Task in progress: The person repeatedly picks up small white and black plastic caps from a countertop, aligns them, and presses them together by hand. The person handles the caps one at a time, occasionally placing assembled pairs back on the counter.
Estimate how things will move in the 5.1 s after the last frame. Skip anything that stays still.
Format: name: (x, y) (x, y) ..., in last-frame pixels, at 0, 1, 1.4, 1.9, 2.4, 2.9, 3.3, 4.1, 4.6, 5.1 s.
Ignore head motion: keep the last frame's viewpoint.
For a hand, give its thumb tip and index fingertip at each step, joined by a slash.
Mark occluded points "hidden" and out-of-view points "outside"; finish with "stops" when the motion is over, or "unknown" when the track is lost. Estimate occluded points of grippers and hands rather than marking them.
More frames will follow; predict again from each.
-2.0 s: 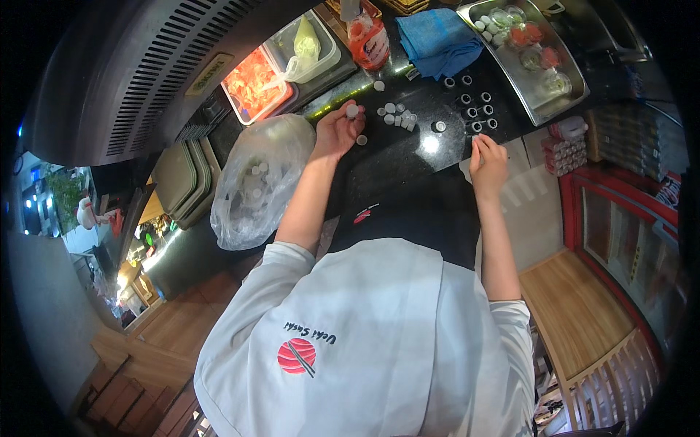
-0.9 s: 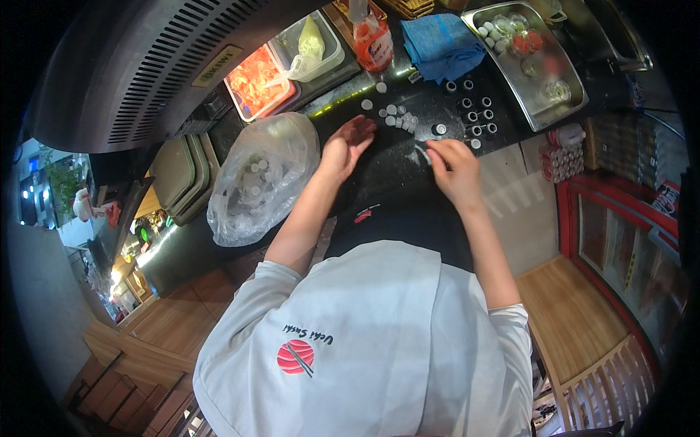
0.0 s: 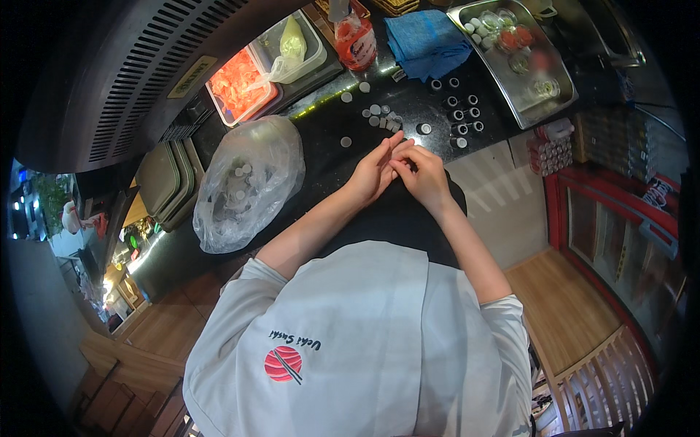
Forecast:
left hand: (384, 138)/(401, 132) (366, 120)/(366, 117) (364, 124)/(361, 121) (363, 122)/(360, 123) (403, 144)/(401, 135) (388, 140)/(388, 129) (380, 127)/(377, 121) (383, 120)/(387, 111) (382, 132)/(385, 120) (369, 113)/(373, 109)
right hand: (394, 164)/(397, 160) (460, 135)/(463, 131) (458, 134)/(461, 132) (457, 134)/(461, 133) (420, 145)/(422, 135) (427, 177)/(424, 170) (438, 202)/(428, 193) (438, 227)/(434, 222) (441, 237)/(436, 230) (471, 166)/(470, 163)

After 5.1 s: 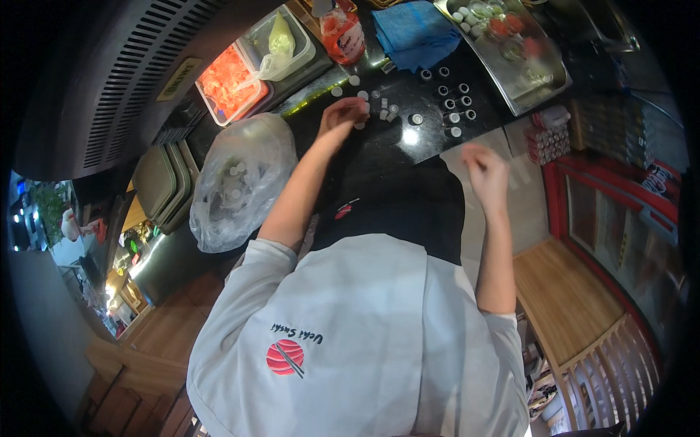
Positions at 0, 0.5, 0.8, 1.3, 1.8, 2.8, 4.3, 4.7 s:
small white plastic cap: hidden hidden hidden hidden (401, 151) (467, 100) stops
left hand: (361, 106)/(365, 102) (345, 111)/(346, 109) (350, 115)/(347, 109) (344, 114)/(349, 109) (399, 152)/(400, 153) (385, 125)/(390, 116) (375, 143)/(372, 127) (369, 144)/(372, 124)
right hand: (465, 155)/(464, 152) (471, 122)/(471, 113) (470, 120)/(472, 114) (470, 121)/(471, 113) (407, 161)/(406, 148) (469, 106)/(470, 104) (397, 114)/(397, 111) (388, 106)/(389, 107)

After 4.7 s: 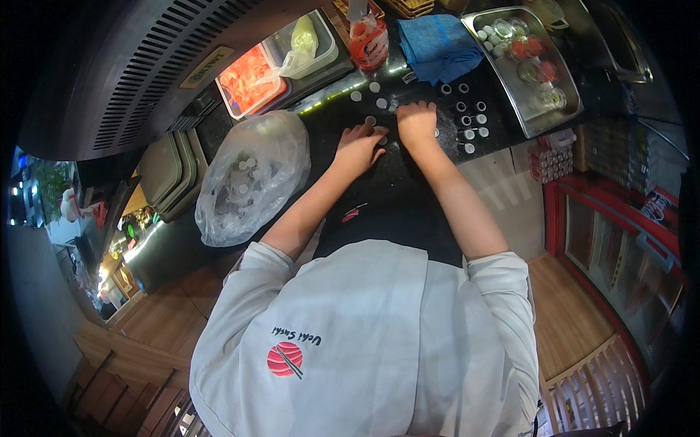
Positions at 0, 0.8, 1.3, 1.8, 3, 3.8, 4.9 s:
left hand: (381, 152)/(386, 132) (380, 123)/(395, 125) (393, 135)/(385, 127) (395, 154)/(391, 144) (373, 137)/(380, 130) (357, 125)/(359, 123) (354, 126)/(363, 115)
right hand: (403, 115)/(404, 116) (482, 111)/(484, 106) (480, 108)/(481, 107) (481, 109)/(482, 111) (473, 97)/(480, 103) (400, 114)/(396, 106) (412, 180)/(401, 170)

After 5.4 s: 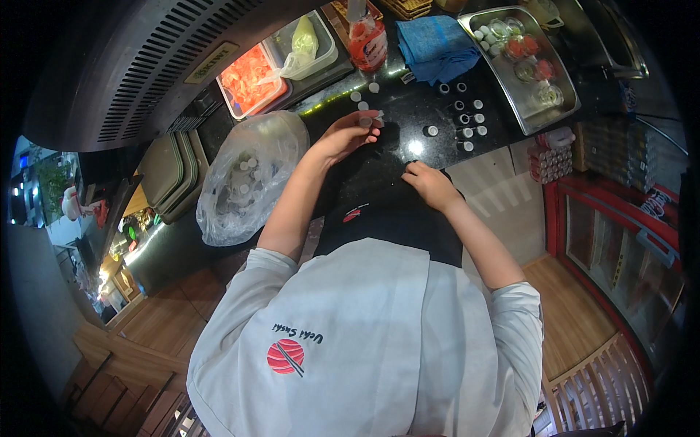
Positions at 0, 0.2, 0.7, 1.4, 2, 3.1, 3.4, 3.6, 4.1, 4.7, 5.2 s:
small white plastic cap: hidden hidden (471, 92) (464, 89) (463, 89) (387, 126) (388, 129) (386, 134) (370, 132) (379, 123) (384, 127)
left hand: (369, 127)/(378, 113) (371, 128)/(380, 115) (380, 137)/(375, 129) (389, 138)/(395, 147) (391, 147)/(396, 146) (367, 154)/(374, 155) (368, 152)/(376, 154) (364, 152)/(373, 153) (356, 138)/(362, 135) (362, 139)/(370, 134) (371, 132)/(368, 127)
right hand: (415, 184)/(406, 178) (414, 179)/(406, 174) (471, 90)/(473, 88) (461, 84)/(467, 85) (459, 87)/(469, 89) (394, 131)/(396, 120) (386, 134)/(384, 121) (384, 134)/(387, 123) (370, 130)/(360, 131) (376, 124)/(379, 119) (385, 126)/(377, 124)

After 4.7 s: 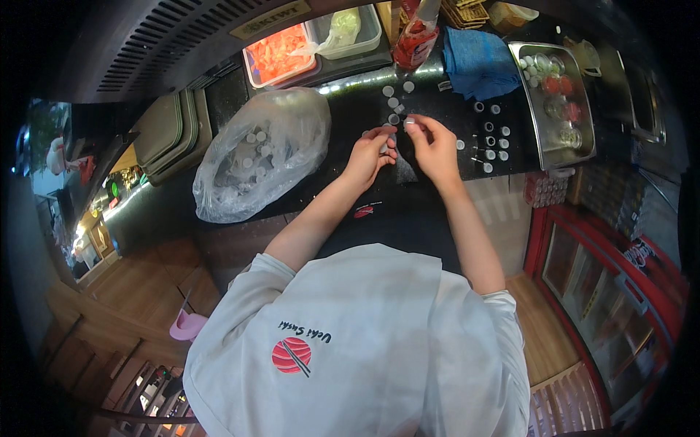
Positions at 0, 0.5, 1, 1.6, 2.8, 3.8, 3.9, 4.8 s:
small white plastic cap: (409, 122) (414, 128) (415, 127) (410, 126) (425, 139) (446, 124) (442, 129) (408, 124)
left hand: (387, 133)/(394, 130) (402, 130)/(400, 125) (405, 134)/(402, 128) (406, 133)/(406, 137) (405, 140)/(405, 140) (418, 159)/(411, 161) (418, 156)/(410, 155) (370, 132)/(372, 128)
right hand: (408, 123)/(410, 118) (417, 128)/(407, 123) (420, 128)/(408, 125) (413, 128)/(403, 123) (431, 145)/(416, 126) (441, 131)/(442, 114) (441, 136)/(437, 116) (407, 129)/(407, 118)

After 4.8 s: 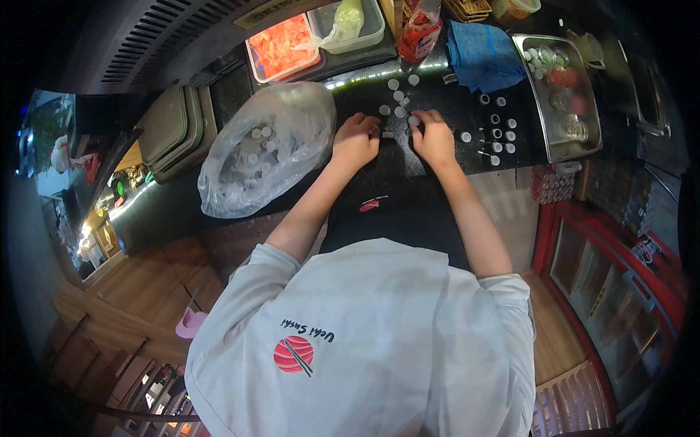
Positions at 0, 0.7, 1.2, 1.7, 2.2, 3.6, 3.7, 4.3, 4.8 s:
small white plastic cap: hidden (390, 133) (373, 130) (389, 126) hidden hidden hidden hidden hidden
left hand: (375, 129)/(377, 124) (390, 138)/(388, 131) (369, 124)/(388, 120) (392, 134)/(400, 117) (401, 142)/(410, 131) (397, 152)/(398, 147) stops
right hand: (412, 125)/(412, 114) (407, 134)/(406, 126) (406, 145)/(403, 136) (425, 174)/(416, 160) (429, 186)/(422, 178) (493, 131)/(500, 132) stops

